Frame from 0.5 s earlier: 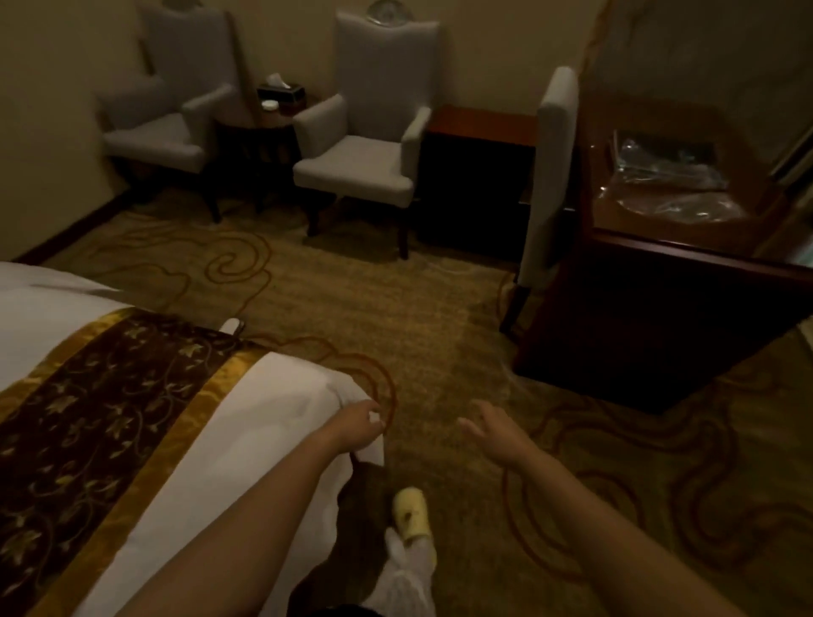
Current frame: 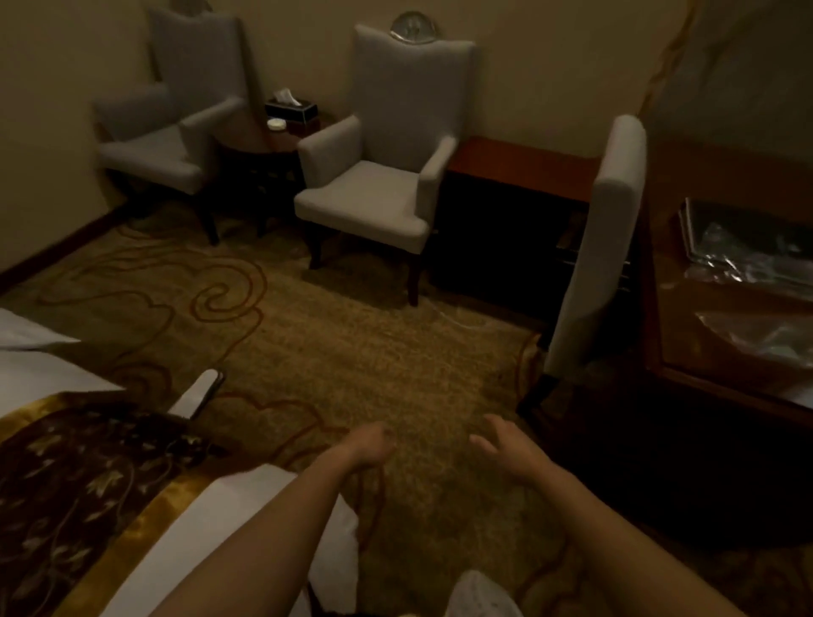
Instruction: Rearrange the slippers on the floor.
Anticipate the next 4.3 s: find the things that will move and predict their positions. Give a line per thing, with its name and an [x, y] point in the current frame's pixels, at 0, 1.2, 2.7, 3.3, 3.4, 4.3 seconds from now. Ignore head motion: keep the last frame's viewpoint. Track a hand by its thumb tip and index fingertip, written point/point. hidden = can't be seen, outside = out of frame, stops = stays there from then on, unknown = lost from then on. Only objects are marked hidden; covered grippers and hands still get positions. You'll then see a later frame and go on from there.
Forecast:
white slipper: [194, 396] [194, 396] [194, 396] [192, 391] [190, 391] [163, 378]
left hand: [393, 440]/[389, 436] [233, 252]/[237, 262] [195, 362]/[197, 369] [202, 389]/[207, 403] [200, 390]/[205, 402] [199, 389]/[194, 392]
right hand: [472, 434]/[484, 412] [258, 212]/[259, 213] [177, 357]/[174, 365] [203, 383]/[188, 392] [201, 384]/[187, 391] [187, 381]/[182, 388]

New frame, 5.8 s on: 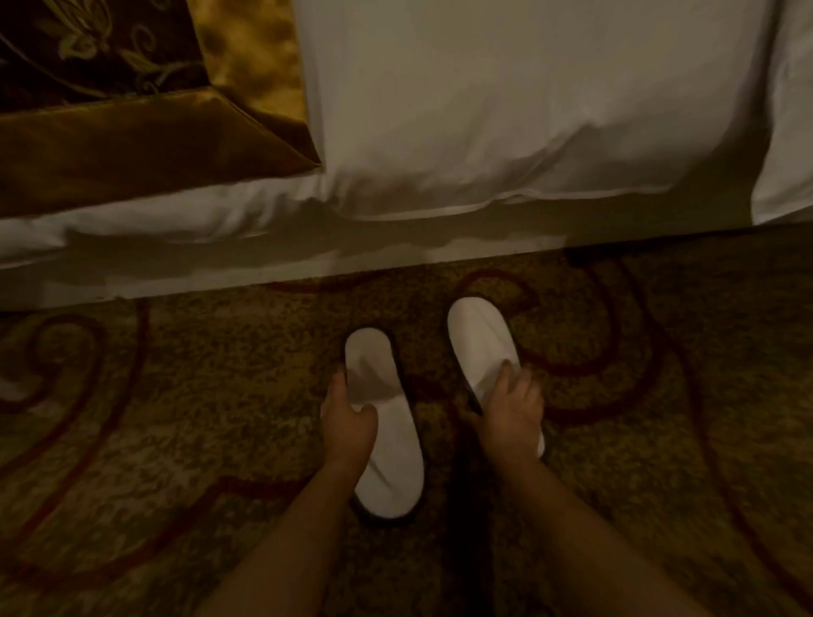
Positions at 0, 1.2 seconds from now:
white slipper: [494, 373] [485, 389]
left hand: [366, 397]/[349, 364] [506, 461]/[480, 432]
right hand: [467, 404]/[510, 361] [508, 391]/[517, 358]

